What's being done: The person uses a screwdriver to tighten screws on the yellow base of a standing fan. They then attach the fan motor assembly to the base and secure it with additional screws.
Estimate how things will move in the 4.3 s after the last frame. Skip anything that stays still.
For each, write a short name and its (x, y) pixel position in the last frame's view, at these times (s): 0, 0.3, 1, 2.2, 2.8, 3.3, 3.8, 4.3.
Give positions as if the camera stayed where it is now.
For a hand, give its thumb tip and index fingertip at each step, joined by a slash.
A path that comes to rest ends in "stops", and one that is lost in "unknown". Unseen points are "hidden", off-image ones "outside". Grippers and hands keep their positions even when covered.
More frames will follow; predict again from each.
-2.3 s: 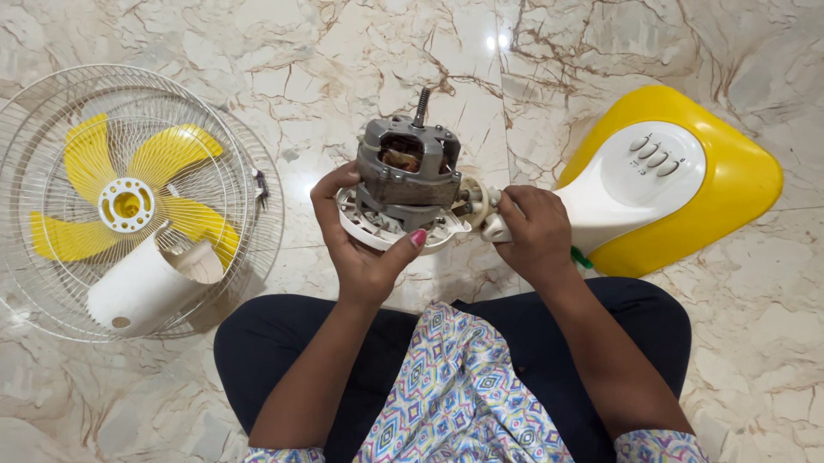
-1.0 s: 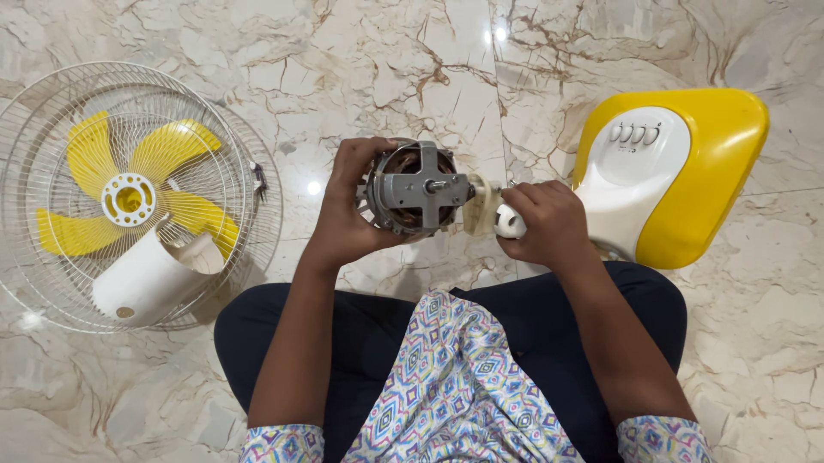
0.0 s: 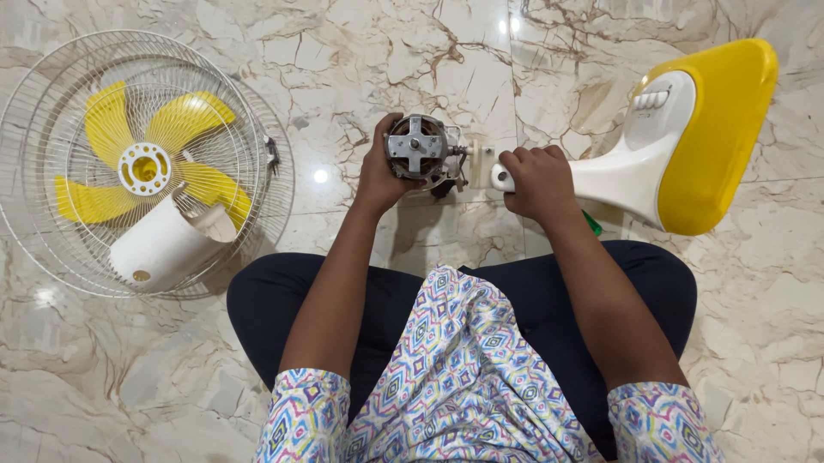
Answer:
left hand: (430, 187)/(400, 116) (433, 190)/(402, 123) (431, 187)/(377, 113) (434, 151)/(432, 144) (428, 150)/(431, 146) (430, 150)/(431, 148) (428, 151)/(430, 149) (442, 160)/(457, 135)
right hand: (513, 190)/(506, 166) (515, 193)/(506, 168) (484, 199)/(492, 149) (483, 198)/(482, 159) (488, 200)/(490, 165) (489, 200)/(490, 162) (475, 201)/(479, 165) (495, 223)/(501, 190)

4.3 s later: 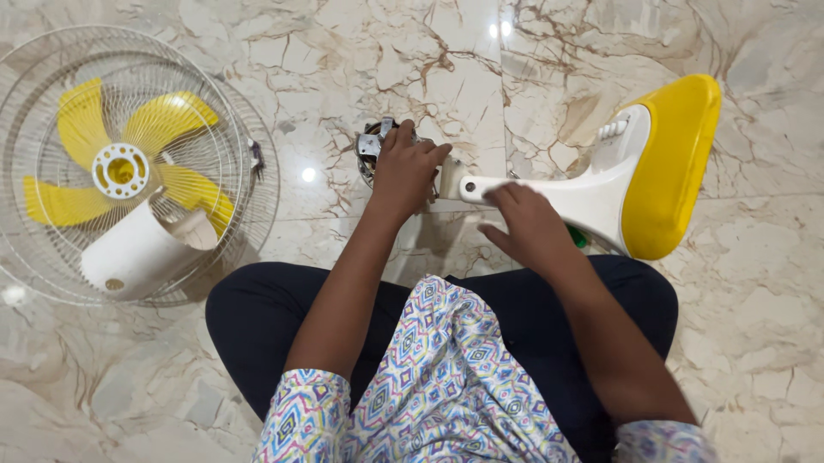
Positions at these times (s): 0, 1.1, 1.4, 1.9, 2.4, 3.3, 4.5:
yellow and white fan stand with motor: (566, 197) (551, 203) (545, 201) (551, 201) stops
green-handled screwdriver: (573, 234) (467, 228) (460, 247) (472, 170) (456, 165) (448, 164) (439, 147)
left hand: (432, 170)/(447, 145) (439, 201)/(444, 151) (435, 202)/(441, 149) (428, 197)/(438, 151) stops
right hand: (484, 232)/(490, 200) (489, 251)/(480, 239) (475, 257)/(475, 238) (500, 176)/(510, 152) (482, 173)/(484, 148) (470, 170)/(472, 147) (439, 149)/(463, 134)

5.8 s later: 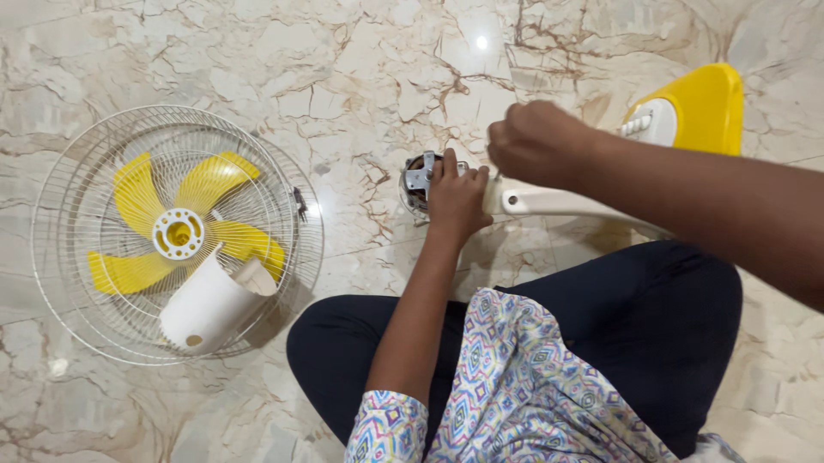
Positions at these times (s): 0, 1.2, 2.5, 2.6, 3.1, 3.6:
green-handled screwdriver: (498, 171) (503, 175) (512, 174) (506, 177) (507, 176) (547, 205)
left hand: (482, 214)/(483, 171) (483, 209)/(477, 175) (484, 212)/(477, 172) (485, 217)/(479, 177) (469, 186)/(477, 166) (472, 184)/(479, 149)
right hand: (510, 157)/(523, 151) (527, 189)/(539, 171) (524, 174)/(538, 167) (519, 162)/(522, 159) (536, 180)/(544, 174) (550, 226)/(578, 203)

